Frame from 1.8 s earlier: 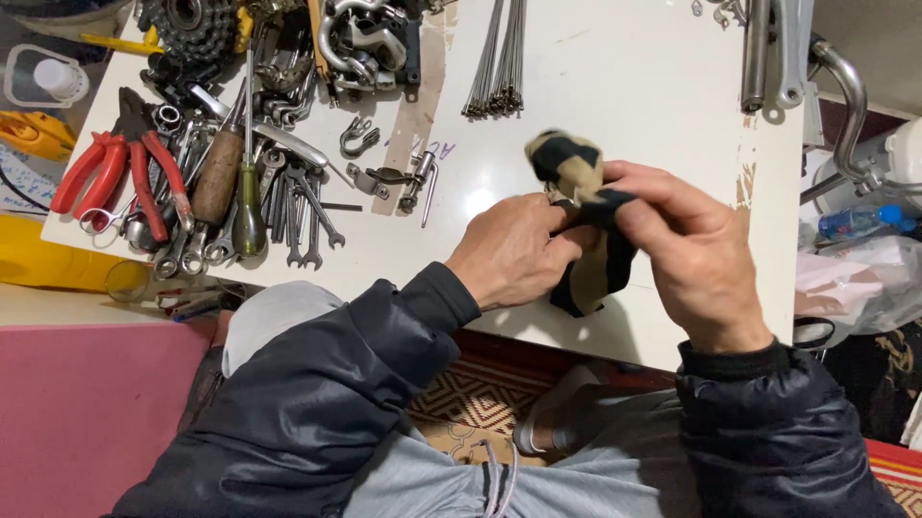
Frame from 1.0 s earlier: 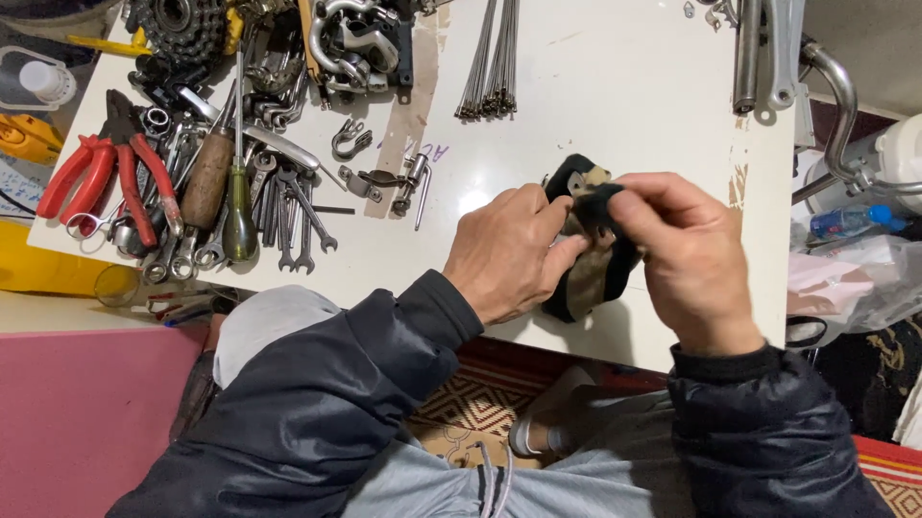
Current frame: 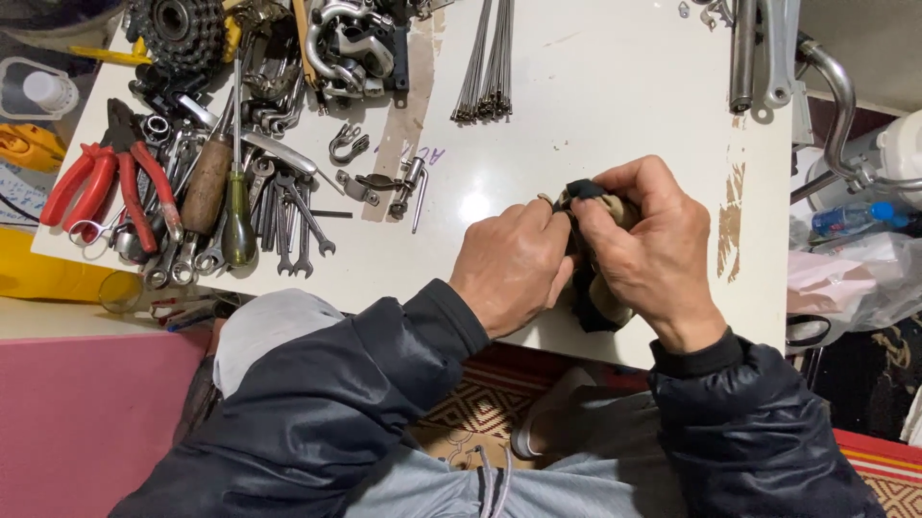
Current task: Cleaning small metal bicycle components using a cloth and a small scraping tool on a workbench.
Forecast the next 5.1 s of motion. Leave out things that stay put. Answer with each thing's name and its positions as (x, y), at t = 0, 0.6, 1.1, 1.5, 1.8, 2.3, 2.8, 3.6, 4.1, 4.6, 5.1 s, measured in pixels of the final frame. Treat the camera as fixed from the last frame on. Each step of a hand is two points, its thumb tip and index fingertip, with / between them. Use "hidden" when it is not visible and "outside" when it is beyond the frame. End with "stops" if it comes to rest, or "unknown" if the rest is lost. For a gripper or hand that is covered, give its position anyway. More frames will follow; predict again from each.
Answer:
black and tan striped cloth: (598, 259) (601, 266) (569, 253) (578, 269) stops
T-shaped metal bracket with holes: (562, 209) (582, 236) (536, 204) (552, 202) (571, 190) (589, 200) (594, 215) (584, 219) (591, 207) (601, 184) (712, 78)
left hand: (560, 256)/(558, 231) (578, 260)/(563, 235) (557, 205)/(539, 186) (570, 179)/(548, 182) (564, 168)/(547, 158) (561, 186)/(555, 179) (558, 188)/(568, 172) (558, 189)/(560, 168) (576, 205)/(575, 171) (571, 205)/(565, 166) (570, 211)/(568, 189)
right hand: (586, 207)/(597, 192) (599, 209)/(602, 197) (604, 210)/(608, 194) (546, 251)/(534, 254) (593, 215)/(580, 219) (600, 210)/(588, 199) (623, 211)/(573, 221) (565, 262)/(581, 215) (585, 247)/(597, 216) (606, 218)/(612, 196) (676, 121)/(697, 132)

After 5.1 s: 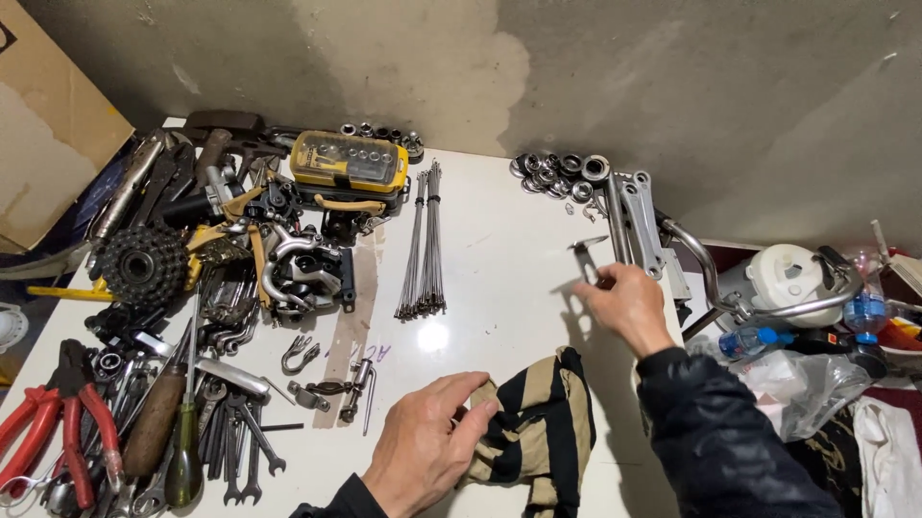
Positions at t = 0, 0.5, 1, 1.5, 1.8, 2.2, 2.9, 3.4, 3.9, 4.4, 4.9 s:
black and tan striped cloth: (536, 429) (536, 429) (536, 429) (536, 429) (536, 429) (536, 429) (536, 429) (536, 429) (488, 420) (530, 358) (574, 380)
T-shaped metal bracket with holes: (585, 259) (561, 218) (515, 198) (478, 167) (472, 155) (474, 151) (472, 144) (479, 187) stops
left hand: (484, 409)/(483, 380) (486, 424)/(491, 397) (484, 443)/(486, 412) (486, 450)/(484, 421) (469, 445)/(477, 430) (471, 441)/(471, 439) unknown
right hand: (569, 289)/(589, 295) (559, 248)/(577, 253) (519, 228)/(536, 233) (485, 198)/(500, 203) (480, 186)/(494, 190) (474, 177)/(495, 182) (469, 168)/(492, 174) (496, 194)/(515, 198) (512, 453)/(497, 380) (570, 389)/(567, 362) (611, 394)/(601, 365)

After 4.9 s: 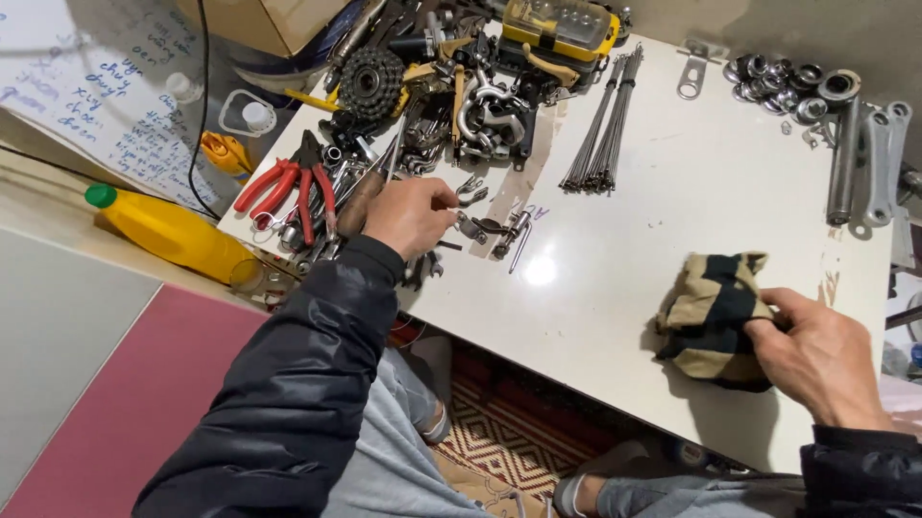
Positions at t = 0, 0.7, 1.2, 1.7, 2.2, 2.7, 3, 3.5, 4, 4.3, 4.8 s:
black and tan striped cloth: (715, 317) (682, 334) (671, 336) (671, 339) (676, 339) (772, 347) stops
U-shaped metal clamp: (470, 189) (470, 189) (470, 189) (470, 189) (469, 182) (607, 277) (659, 295) (664, 293) (662, 296) stops
U-shaped metal clamp: (475, 197) (475, 197) (475, 197) (475, 197) (471, 188) (601, 284) (648, 302) (652, 301) (651, 304) (648, 301) (645, 300)
left hand: (446, 216)/(451, 211) (455, 236)/(459, 232) (446, 213)/(446, 209) (446, 207)/(450, 209) (457, 200)/(454, 206) (579, 276)/(582, 280) (633, 296)/(634, 296) (635, 293)/(650, 287) (640, 292)/(640, 295) (636, 293)/(632, 296) (630, 293)/(624, 297)
right hand: (763, 325)/(759, 299) (713, 346)/(707, 326) (707, 349)/(697, 327) (705, 351)/(696, 326) (706, 355)/(698, 329) (647, 315)/(647, 257) (666, 304)/(660, 274) (663, 301)/(658, 292) (660, 300)/(655, 297) (652, 304)/(655, 300) (654, 303)/(655, 292)

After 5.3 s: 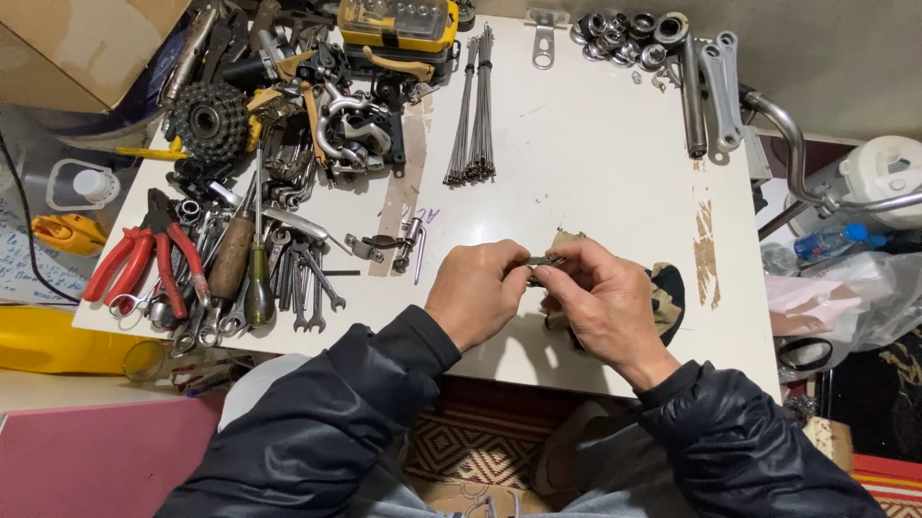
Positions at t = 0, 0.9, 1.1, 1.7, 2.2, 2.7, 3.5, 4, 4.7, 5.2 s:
U-shaped metal clamp: (540, 265) (526, 258) (531, 260) (542, 274) (536, 269) (534, 271) (550, 273) (586, 238) (568, 252) (563, 269)
U-shaped metal clamp: (533, 272) (522, 264) (527, 266) (538, 275) (530, 271) (528, 273) (536, 272) (508, 261) hidden hidden
left hand: (519, 265)/(525, 263) (507, 263)/(524, 255) (507, 265)/(521, 254) (528, 282)/(533, 269) (524, 280)/(534, 275) (522, 280)/(533, 277) (532, 280)/(537, 283) (494, 259)/(501, 257) (499, 248)/(490, 228) (552, 255)/(564, 245)
right hand: (540, 270)/(543, 258) (538, 272)/(534, 251) (552, 258)/(537, 248) (546, 268)/(542, 256) (551, 282)/(548, 263) (546, 286)/(537, 283) (558, 287)/(554, 299) (596, 257)/(590, 258) (581, 263)/(575, 268) (576, 277)/(562, 282)

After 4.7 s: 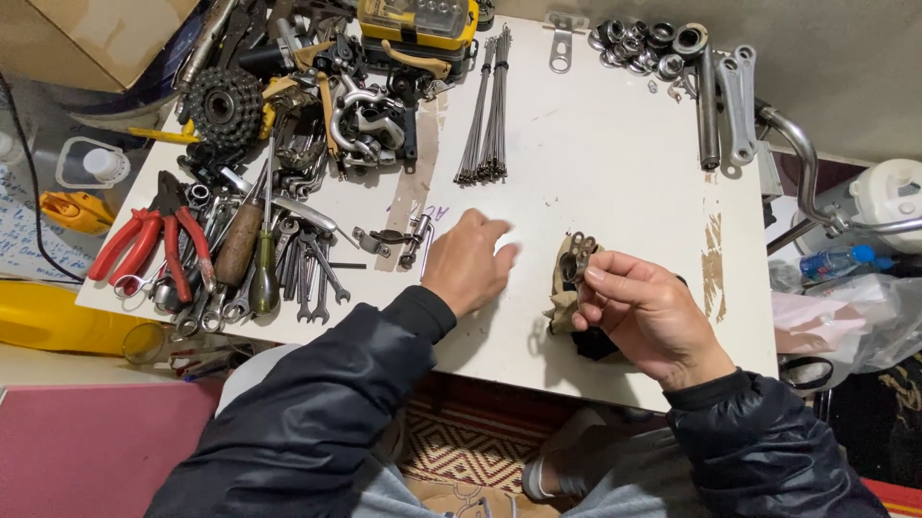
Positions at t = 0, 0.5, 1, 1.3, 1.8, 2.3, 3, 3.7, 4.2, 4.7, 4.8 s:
black and tan striped cloth: (588, 302) (588, 302) (588, 302) (588, 302) (588, 302) (588, 302) (588, 302) (617, 295) (618, 254) (625, 268) (624, 266)
U-shaped metal clamp: (579, 255) (573, 271) (562, 275) (560, 275) (556, 267) (560, 273) (589, 285) (571, 228) (587, 247) (604, 268) (600, 264)
left hand: (509, 249)/(501, 229) (565, 256)/(577, 248) (552, 243)/(559, 252) (553, 247)/(556, 259) (549, 240)/(549, 257) (548, 249)/(552, 257) (578, 297)/(581, 290) (569, 250)/(571, 247) (580, 276)/(592, 272) (587, 280)/(597, 278) (574, 272)/(587, 272)
right hand: (592, 266)/(586, 271) (587, 279)/(573, 284) (565, 296)/(566, 243) (564, 289)/(564, 278) (555, 279)/(558, 286) (568, 293)/(571, 294) (601, 260)/(599, 257) (603, 333)/(591, 296) (651, 265)/(637, 218) (652, 224)/(654, 220) (667, 229)/(660, 228)

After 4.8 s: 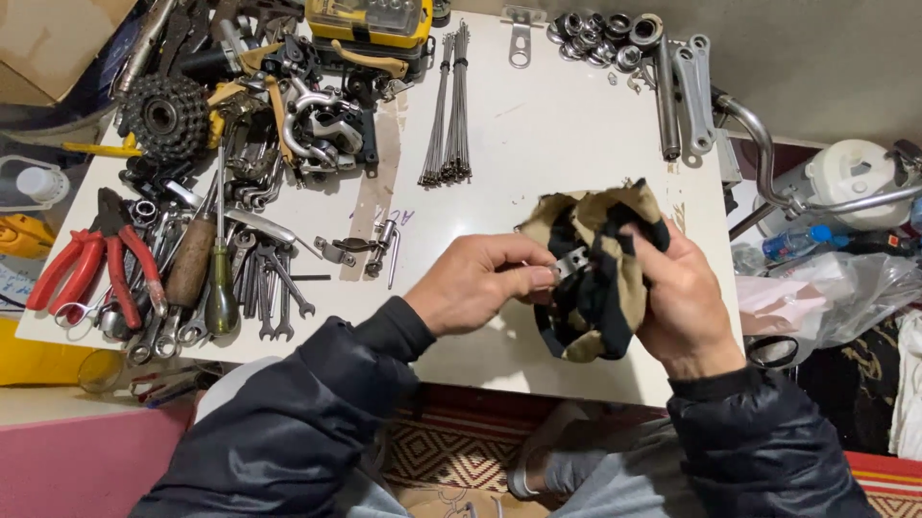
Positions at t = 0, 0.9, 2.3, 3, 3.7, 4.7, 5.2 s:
black and tan striped cloth: (594, 270) (579, 336) (600, 260) (559, 265) (578, 270) (587, 256) (557, 250)
U-shaped metal clamp: (571, 265) (538, 312) (565, 251) hidden hidden hidden hidden
left hand: (546, 274)/(558, 273) (522, 316)/(532, 316) (543, 260)/(556, 255) (538, 262)/(553, 270) (549, 261)/(564, 255) (557, 281)/(566, 271) (552, 270)/(555, 261)
right hand: (634, 226)/(627, 226) (558, 314)/(565, 334) (622, 248)/(604, 243) (556, 281)/(551, 244) (617, 229)/(584, 252) (582, 246)/(587, 229) (533, 302)/(550, 227)

